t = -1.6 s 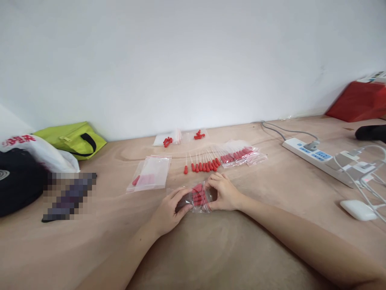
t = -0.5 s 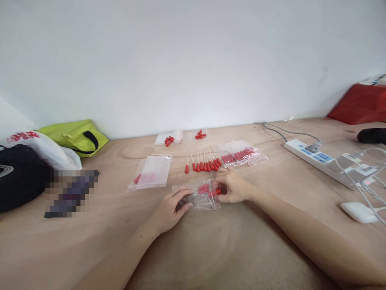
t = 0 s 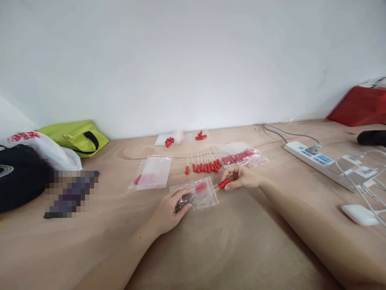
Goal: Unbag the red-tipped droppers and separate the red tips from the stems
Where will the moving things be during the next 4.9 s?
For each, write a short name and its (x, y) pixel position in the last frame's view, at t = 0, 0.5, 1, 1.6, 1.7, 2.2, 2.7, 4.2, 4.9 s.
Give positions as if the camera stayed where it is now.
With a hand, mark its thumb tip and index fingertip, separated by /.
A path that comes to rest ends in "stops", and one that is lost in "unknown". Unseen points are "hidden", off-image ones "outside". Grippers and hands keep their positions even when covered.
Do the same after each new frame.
bunch of red-tipped droppers: (222, 185) (229, 150) (213, 164) (214, 166) (214, 166) hidden hidden hidden hidden
bunch of red-tipped droppers: (200, 188) (200, 188) (200, 188) (200, 188) (200, 188) (202, 194) (208, 192) (221, 159) (217, 165)
right hand: (227, 190)/(223, 183) (228, 152)/(229, 150) (210, 168)/(209, 165) (214, 186)/(214, 187) (214, 192)/(213, 192) (206, 201)/(209, 191) (213, 197)/(212, 190) (222, 158)/(216, 156) (218, 173)/(211, 170)

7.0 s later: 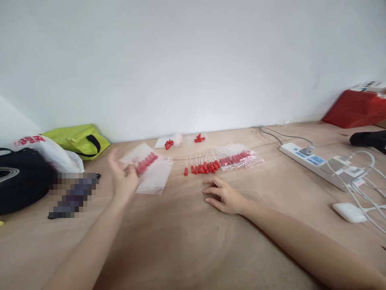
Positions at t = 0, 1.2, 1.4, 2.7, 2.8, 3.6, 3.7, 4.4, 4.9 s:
clear zip bag: (139, 163) (194, 206) (194, 207) (192, 212) stops
left hand: (135, 164)/(123, 153) (201, 204)/(203, 189) (201, 195)/(208, 188) (205, 191)/(204, 196) stops
right hand: (208, 201)/(203, 195) (211, 199)/(215, 203) (210, 198)/(214, 204) (212, 196)/(211, 201) (212, 196)/(211, 201) (214, 196)/(213, 202) (213, 196)/(214, 201) (211, 197)/(212, 199) (211, 197)/(210, 197)

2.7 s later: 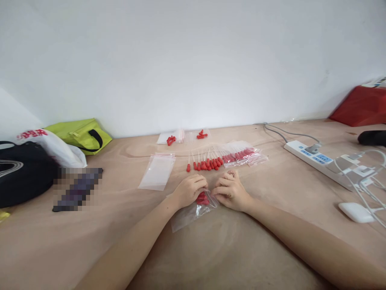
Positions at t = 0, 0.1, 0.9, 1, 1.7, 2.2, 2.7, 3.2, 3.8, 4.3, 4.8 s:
clear zip bag: (194, 209) (194, 209) (194, 209) (194, 209) (194, 209) (193, 209) (194, 209) (194, 208) (194, 208) (193, 210) (195, 199)
left hand: (207, 187)/(206, 192) (207, 188)/(207, 191) (207, 189)/(206, 191) (207, 189)/(206, 191) (206, 188)/(205, 193) (208, 189)/(205, 191) (208, 188)/(207, 192) (206, 187)/(206, 191) (207, 188)/(206, 192) (205, 190)/(203, 196) (193, 207)/(193, 182)

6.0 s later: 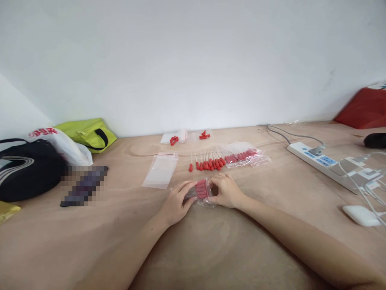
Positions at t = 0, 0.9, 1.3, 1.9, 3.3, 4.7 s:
clear zip bag: (197, 194) (197, 194) (194, 193) (193, 194) (192, 197) (199, 202)
bunch of red-tipped droppers: (203, 195) (213, 190) (231, 162) (202, 165) (204, 165) hidden
bunch of red-tipped droppers: (201, 186) (201, 186) (201, 186) (201, 186) (197, 196) (217, 185)
left hand: (195, 196)/(198, 184) (193, 197)/(195, 187) (189, 197)/(191, 187) (190, 198)/(191, 189) (191, 200)/(192, 190) (195, 213)/(198, 188)
right hand: (205, 203)/(210, 191) (214, 197)/(212, 192) (235, 162)/(231, 159) (201, 165)/(198, 166) (201, 206)/(204, 192) (218, 193)/(215, 184)

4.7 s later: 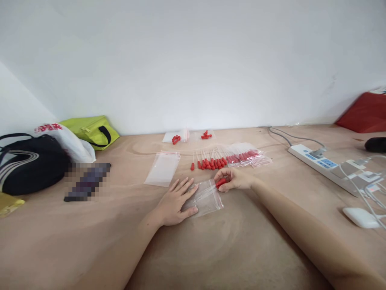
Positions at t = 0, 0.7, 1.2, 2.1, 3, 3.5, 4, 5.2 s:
clear zip bag: (201, 200) (201, 200) (199, 201) (197, 202) (161, 172) stops
clear zip bag of red-tipped droppers: hidden hidden hidden (246, 156) (245, 154) (250, 160) (214, 201) (211, 202)
bunch of red-tipped droppers: (220, 184) (231, 150) (216, 158) (217, 162) hidden hidden hidden hidden
right hand: (220, 192)/(217, 183) (226, 151)/(227, 149) (211, 160)/(211, 157) (211, 197)/(211, 186) (248, 153)/(259, 154) (259, 158)/(259, 164) (231, 193)/(241, 198) (215, 178)/(216, 181)

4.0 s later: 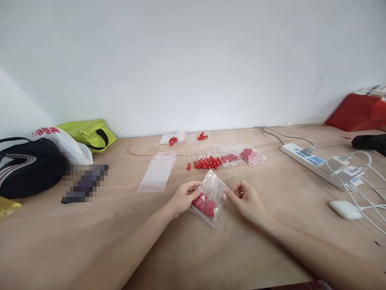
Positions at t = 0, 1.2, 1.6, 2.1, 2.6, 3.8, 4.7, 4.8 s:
clear zip bag of red-tipped droppers: (208, 198) (206, 199) (206, 189) (207, 186) stops
left hand: (205, 190)/(205, 186) (195, 205)/(191, 195) (197, 187)/(192, 185) (200, 189)/(196, 185) (203, 192)/(197, 190) (202, 185)/(195, 193) (197, 186)/(200, 183) (197, 188)/(201, 182)
right hand: (225, 190)/(234, 195) (210, 177)/(211, 180) (218, 173)/(217, 174) (200, 189)/(207, 188) (191, 196)/(201, 195) (200, 190)/(201, 197) (209, 194)/(203, 176) (210, 194)/(203, 176)

